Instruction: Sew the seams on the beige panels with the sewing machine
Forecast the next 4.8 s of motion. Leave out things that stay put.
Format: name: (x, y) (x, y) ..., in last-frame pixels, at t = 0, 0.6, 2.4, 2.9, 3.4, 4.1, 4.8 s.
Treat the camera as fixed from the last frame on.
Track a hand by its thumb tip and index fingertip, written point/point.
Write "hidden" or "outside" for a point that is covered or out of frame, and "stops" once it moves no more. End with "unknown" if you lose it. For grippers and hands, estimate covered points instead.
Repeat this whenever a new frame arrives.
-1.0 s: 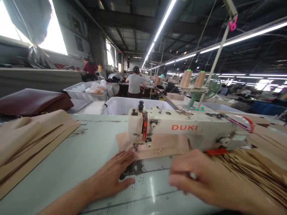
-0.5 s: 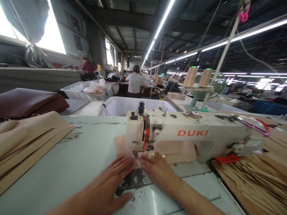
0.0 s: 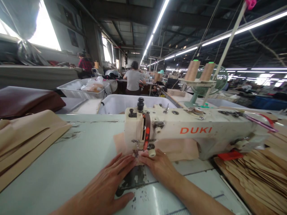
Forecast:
beige panel with zipper: (161, 148) (161, 148) hidden hidden outside outside outside

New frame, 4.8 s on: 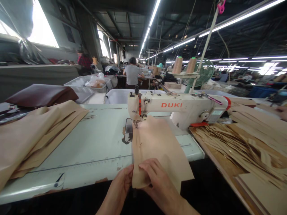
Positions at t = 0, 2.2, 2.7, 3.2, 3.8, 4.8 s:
beige panel with zipper: (158, 149) (155, 138) (155, 136) (156, 135) (154, 138) (155, 142)
left hand: (135, 165)/(141, 165) (137, 144)/(140, 131) (134, 140)/(139, 130) (133, 139)/(138, 128) (139, 153)/(142, 139) (135, 159)/(141, 144)

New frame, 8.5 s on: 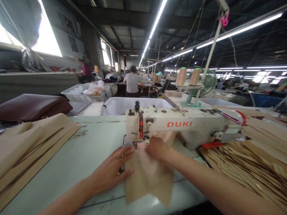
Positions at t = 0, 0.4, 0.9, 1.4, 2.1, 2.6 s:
beige panel with zipper: (150, 167) (161, 174) (160, 168) (160, 168) (153, 173) (119, 213)

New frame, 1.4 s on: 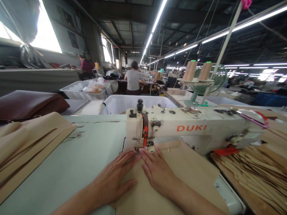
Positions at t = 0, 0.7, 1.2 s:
beige panel with zipper: (166, 181) (157, 185) outside
right hand: (142, 165)/(138, 152) (157, 173)/(159, 157) (164, 195)/(166, 199)

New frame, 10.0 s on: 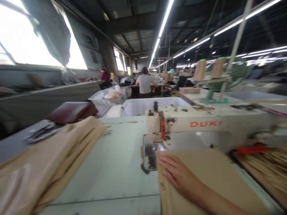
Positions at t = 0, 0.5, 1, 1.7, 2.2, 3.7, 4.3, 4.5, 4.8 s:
beige panel with zipper: (204, 185) (191, 172) (208, 193) (209, 186) (209, 187) (213, 186) (214, 187) (213, 189) (210, 193)
large beige panel with slit: (38, 164) hidden hidden (132, 154) (126, 169) (144, 181) (144, 183) (143, 184) (140, 190)
right hand: (166, 173)/(159, 162) (164, 172)/(157, 163) (164, 175)/(159, 162) (164, 177)/(160, 163) (164, 176)/(159, 161) (171, 185)/(163, 177) (170, 189)/(162, 179) (169, 188)/(161, 176) (169, 183)/(160, 173)

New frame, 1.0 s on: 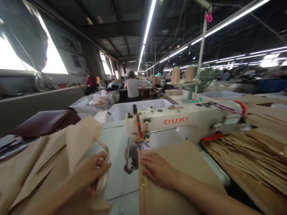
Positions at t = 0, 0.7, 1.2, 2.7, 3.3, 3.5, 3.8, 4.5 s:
beige panel with zipper: (179, 179) (181, 173) (180, 174) (182, 172) (183, 173) (182, 174) (179, 178) (179, 177)
large beige panel with slit: hidden (111, 156) (107, 173) (125, 180) (125, 182) (122, 184) (120, 190) (118, 194)
right hand: (144, 171)/(140, 161) (144, 173)/(141, 161) (144, 172)/(141, 160) (150, 179)/(143, 174) (149, 182)/(142, 176) (148, 182)/(141, 173) (148, 178)/(140, 170) (149, 178)/(141, 167)

